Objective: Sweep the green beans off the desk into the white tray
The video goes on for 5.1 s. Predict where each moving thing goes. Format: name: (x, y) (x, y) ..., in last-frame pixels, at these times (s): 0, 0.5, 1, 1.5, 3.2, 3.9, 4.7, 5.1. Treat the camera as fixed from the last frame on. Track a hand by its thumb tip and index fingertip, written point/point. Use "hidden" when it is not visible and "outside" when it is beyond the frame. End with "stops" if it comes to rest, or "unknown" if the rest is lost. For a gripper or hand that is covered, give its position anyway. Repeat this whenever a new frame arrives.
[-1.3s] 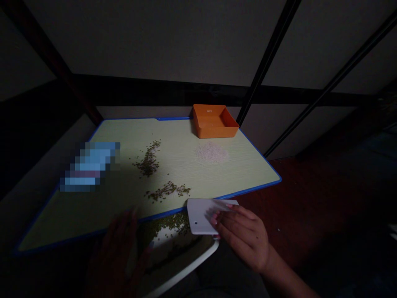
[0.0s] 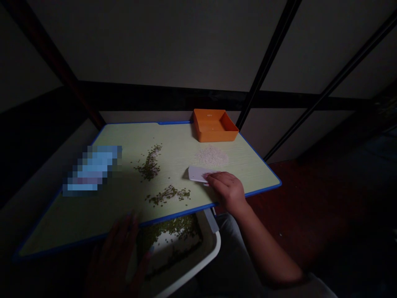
white plastic scraper: (202, 175) (204, 193) (198, 203) (211, 195) (125, 152) (210, 180) (209, 185) (206, 190)
right hand: (210, 183)/(202, 177) (214, 205)/(207, 197) (211, 216)/(202, 209) (228, 204)/(219, 198) (129, 131)/(144, 145) (207, 165)/(214, 170) (206, 171)/(213, 176) (202, 176)/(209, 181)

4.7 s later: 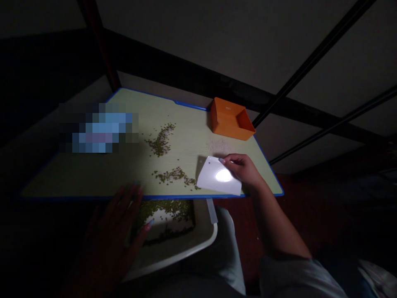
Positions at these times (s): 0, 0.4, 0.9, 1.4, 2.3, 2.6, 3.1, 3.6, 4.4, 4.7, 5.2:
white plastic scraper: (219, 175) (215, 180) (224, 173) (220, 177) (222, 181) (222, 181) (222, 180) (224, 175) (221, 180) (219, 182) (216, 184)
right hand: (220, 161)/(223, 168) (216, 165)/(219, 172) (227, 158)/(228, 165) (223, 161)/(224, 169) (228, 166)/(229, 174) (229, 165)/(230, 174) (229, 164)/(230, 174) (232, 160)/(234, 169) (226, 164)/(227, 172) (224, 166)/(225, 173) (222, 169)/(223, 175)

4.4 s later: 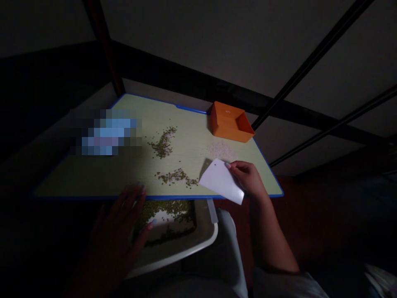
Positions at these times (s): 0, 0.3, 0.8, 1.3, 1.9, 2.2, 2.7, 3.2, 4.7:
white plastic scraper: (221, 180) (219, 182) (216, 184) (210, 182) (197, 179) (196, 179) (200, 185) (236, 179) (215, 188)
small pile of green beans: (177, 176) (176, 177) (175, 176) (173, 177) (167, 178) (166, 178) (169, 178) (177, 177) (177, 175)
right hand: (226, 165)/(227, 172) (224, 167)/(225, 174) (222, 169)/(223, 176) (216, 167)/(217, 175) (203, 163)/(205, 172) (202, 163)/(205, 172) (204, 168)/(206, 176) (251, 183)/(247, 187) (222, 203)/(217, 195)

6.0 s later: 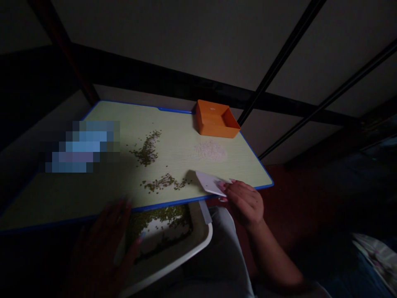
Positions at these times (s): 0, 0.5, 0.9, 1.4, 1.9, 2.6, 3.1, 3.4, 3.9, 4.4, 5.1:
white plastic scraper: (212, 184) (209, 195) (203, 180) (209, 191) (207, 195) (198, 186) (207, 193) (205, 196) (214, 179) (208, 193) (198, 182)
right hand: (224, 197)/(218, 190) (220, 209)/(213, 203) (217, 190)/(209, 186) (221, 203)/(215, 196) (220, 207)/(212, 200) (211, 198)/(203, 191) (221, 205)/(214, 200) (220, 207)/(212, 200) (220, 166)/(218, 168) (215, 178)/(214, 182) (211, 191)/(203, 188)

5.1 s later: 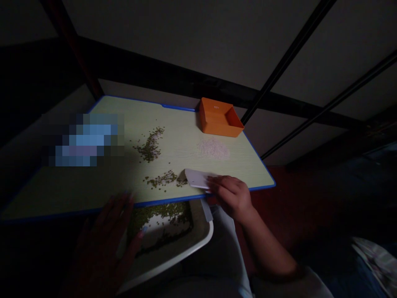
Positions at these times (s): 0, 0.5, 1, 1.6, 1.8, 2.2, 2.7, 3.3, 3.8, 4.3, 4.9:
white plastic scraper: (200, 180) (197, 178) (199, 187) (216, 167) (211, 167) (213, 171) (214, 178) (217, 182) (192, 203) (188, 196) (214, 178)
right hand: (214, 189)/(206, 186) (211, 184)/(202, 182) (217, 193)/(209, 193) (221, 154)/(219, 155) (211, 154)/(210, 155) (213, 158)/(212, 159) (215, 164)/(213, 166) (230, 178)/(228, 182) (207, 215)/(199, 215) (204, 206)/(195, 207) (227, 182)/(221, 180)

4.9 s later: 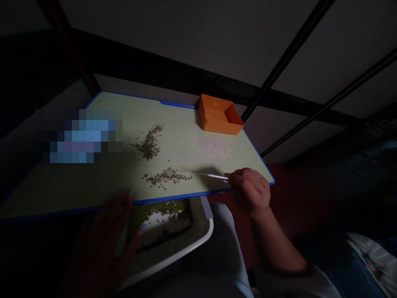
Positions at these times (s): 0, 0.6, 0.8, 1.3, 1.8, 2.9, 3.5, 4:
white plastic scraper: (214, 175) (208, 178) (210, 182) (224, 178) (219, 177) (205, 190) (205, 205) (211, 186)
right hand: (227, 180)/(221, 178) (225, 180)/(219, 183) (230, 185)/(222, 187) (238, 182)/(230, 180) (226, 163)/(221, 163) (215, 173)/(211, 174) (229, 219)/(215, 210) (225, 200)/(214, 193)

